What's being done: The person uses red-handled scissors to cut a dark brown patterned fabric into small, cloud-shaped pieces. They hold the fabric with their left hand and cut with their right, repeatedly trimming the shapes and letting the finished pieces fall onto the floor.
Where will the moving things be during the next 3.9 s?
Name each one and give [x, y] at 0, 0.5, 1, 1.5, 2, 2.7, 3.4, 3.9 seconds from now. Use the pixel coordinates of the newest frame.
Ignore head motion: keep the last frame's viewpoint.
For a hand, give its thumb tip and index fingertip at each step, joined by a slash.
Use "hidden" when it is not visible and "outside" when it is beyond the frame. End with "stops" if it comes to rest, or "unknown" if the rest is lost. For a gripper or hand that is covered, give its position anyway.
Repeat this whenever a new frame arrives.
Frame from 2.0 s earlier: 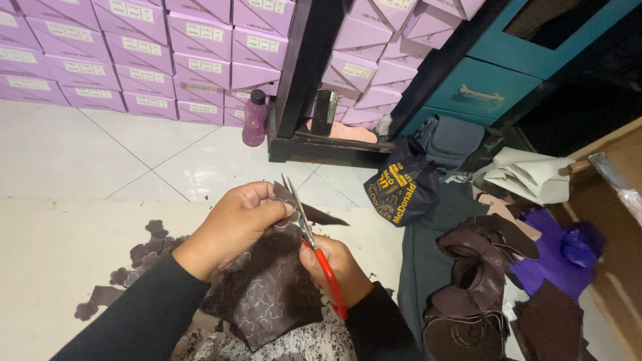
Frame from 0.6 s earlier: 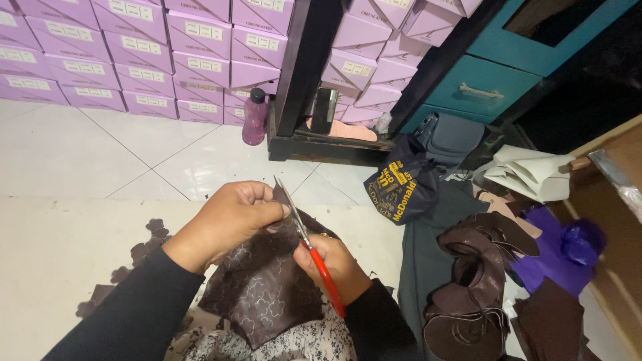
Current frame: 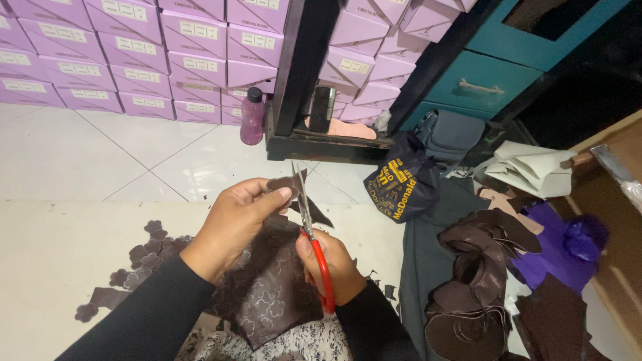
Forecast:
red-handled scissors: [312, 239] [310, 240] [310, 240] [308, 243] [305, 249] stops
brown patterned fabric strip: [297, 195] [293, 199] [291, 200] [285, 209] [279, 220] [279, 222] [281, 223] [282, 227]
left hand: [285, 192]/[287, 197] [287, 195]/[284, 207] [286, 194]/[278, 210] [278, 194]/[282, 201] [271, 204]/[277, 206] [274, 208]/[277, 209] [275, 209]/[278, 213] [281, 211]/[288, 214]
right hand: [300, 237]/[297, 252] [296, 237]/[293, 252] [297, 238]/[296, 255] [299, 242]/[303, 264] [293, 253]/[300, 267] stops

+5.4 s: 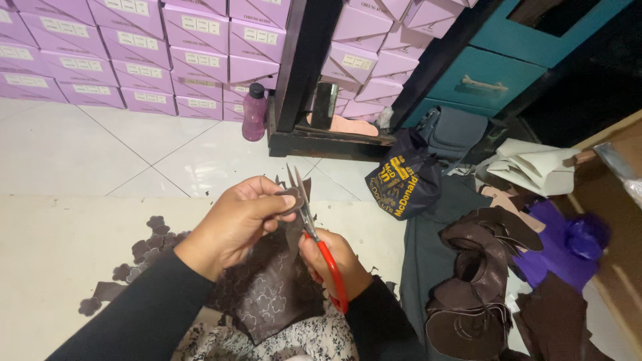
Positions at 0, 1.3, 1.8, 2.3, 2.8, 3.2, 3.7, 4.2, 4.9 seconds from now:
red-handled scissors: [317, 240] [311, 239] [308, 239] [310, 239] [311, 240] [311, 241] [311, 241] [310, 239] [320, 227]
left hand: [289, 197]/[283, 195] [287, 198]/[281, 200] [289, 191]/[290, 197] [291, 195]/[295, 198] [290, 197]/[291, 200] [288, 194]/[290, 198] [287, 193]/[286, 198] [285, 201]/[291, 197] [283, 187]/[290, 194]
right hand: [305, 240]/[307, 258] [300, 237]/[302, 258] [297, 239]/[294, 253] [296, 240]/[296, 252] [301, 244]/[297, 257] [297, 239]/[301, 257] [297, 241]/[302, 259] [301, 237]/[299, 258] [315, 227]/[310, 256]

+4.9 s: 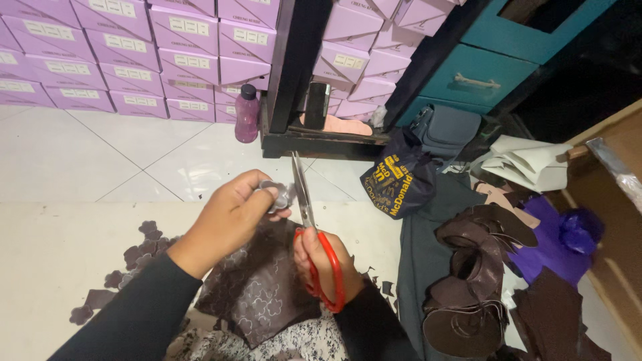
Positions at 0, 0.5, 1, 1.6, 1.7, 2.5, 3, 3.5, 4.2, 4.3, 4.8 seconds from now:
red-handled scissors: [312, 230] [323, 228] [338, 210] [355, 205] [358, 205] [347, 211] [335, 220] [330, 230] [311, 233] [307, 235] [306, 241]
brown patterned fabric strip: [289, 227] [294, 210] [308, 226] [311, 216] [313, 216] [305, 209] [289, 222] [287, 235] [276, 187] stops
left hand: [273, 190]/[281, 197] [269, 200]/[280, 207] [166, 228]/[142, 214] [323, 352]/[338, 335] [312, 331]/[329, 312] [299, 290]/[321, 246] [279, 218]/[283, 222] [284, 238]/[291, 196] [270, 195]/[269, 194] [275, 197]/[275, 195] [277, 200]/[276, 192]
right hand: [307, 230]/[302, 260] [292, 237]/[309, 227] [309, 222]/[325, 220] [322, 215]/[332, 216] [325, 216]/[335, 217] [319, 228]/[328, 224] [305, 233]/[317, 232] [308, 238]/[317, 230] [293, 241]/[294, 249] [291, 243]/[289, 251] [289, 247]/[290, 254]

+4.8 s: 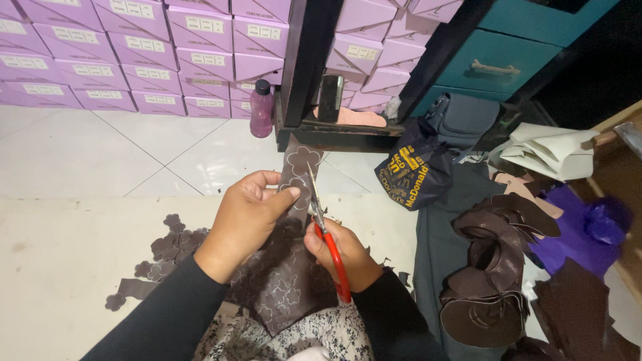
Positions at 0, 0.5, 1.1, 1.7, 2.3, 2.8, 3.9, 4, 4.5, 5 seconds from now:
left hand: [296, 192]/[295, 184] [294, 187]/[290, 186] [294, 185]/[292, 183] [289, 187]/[287, 185] [289, 195]/[283, 179] [288, 196]/[281, 182] [293, 194]/[296, 193] [291, 193]/[296, 195] [286, 204]/[289, 208] [312, 203]/[309, 226]
right hand: [308, 237]/[308, 244] [302, 239]/[303, 245] [308, 228]/[307, 249] [307, 235]/[315, 255] [307, 240]/[312, 255] [308, 239]/[318, 259] [308, 233]/[317, 253] [309, 236]/[315, 254] [306, 244]/[322, 262] [317, 222]/[312, 236]

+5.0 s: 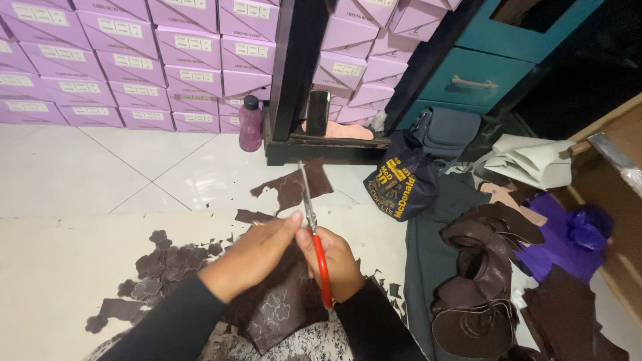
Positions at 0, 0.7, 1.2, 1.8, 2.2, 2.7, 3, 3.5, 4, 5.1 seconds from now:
red-handled scissors: [314, 234] [300, 241] [303, 242] [302, 241] [302, 242] [302, 245] stops
brown patterned fabric strip: [292, 188] [270, 197] [266, 196] [262, 196] [265, 199] [262, 199] [262, 197] [272, 196] [267, 198] [265, 203]
left hand: [297, 216]/[296, 239] [277, 199]/[275, 209] [277, 200]/[281, 206] [274, 200]/[269, 212] [276, 204]/[275, 212] [269, 204]/[272, 208] [268, 204]/[272, 201] [275, 207]/[280, 208] [272, 209]/[279, 211] [268, 210]/[272, 212]
right hand: [303, 234]/[299, 249] [287, 240]/[285, 260] [291, 240]/[301, 266] [289, 240]/[300, 264] [290, 245]/[294, 264] [291, 244]/[304, 269] [285, 243]/[298, 264] [290, 245]/[297, 265] [285, 252]/[294, 267] [287, 256]/[293, 268]

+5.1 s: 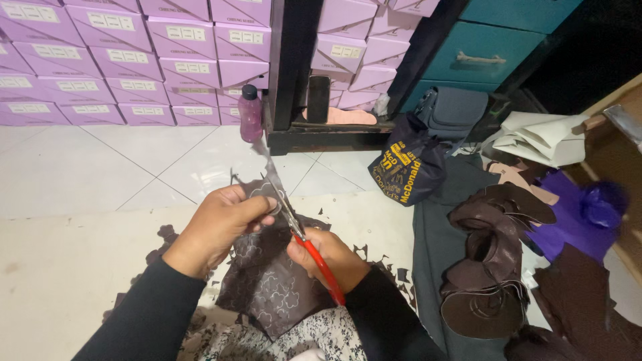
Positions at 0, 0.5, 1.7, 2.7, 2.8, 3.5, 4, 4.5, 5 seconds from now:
brown patterned fabric strip: [266, 195] [277, 197] [268, 191] [268, 185] [267, 183] [265, 184] [270, 182] [272, 187] [273, 190]
left hand: [269, 201]/[274, 203] [280, 201]/[277, 198] [272, 198]/[275, 197] [279, 194]/[284, 198] [278, 193]/[284, 194] [273, 196]/[281, 193] [274, 195]/[282, 196] [270, 199]/[275, 203] [270, 203]/[276, 207]
right hand: [291, 247]/[297, 258] [299, 235]/[300, 250] [296, 237]/[302, 257] [294, 233]/[287, 242] [293, 233]/[303, 252] [294, 235]/[306, 257] [293, 236]/[299, 253] [296, 241]/[308, 260] [293, 249]/[299, 260]

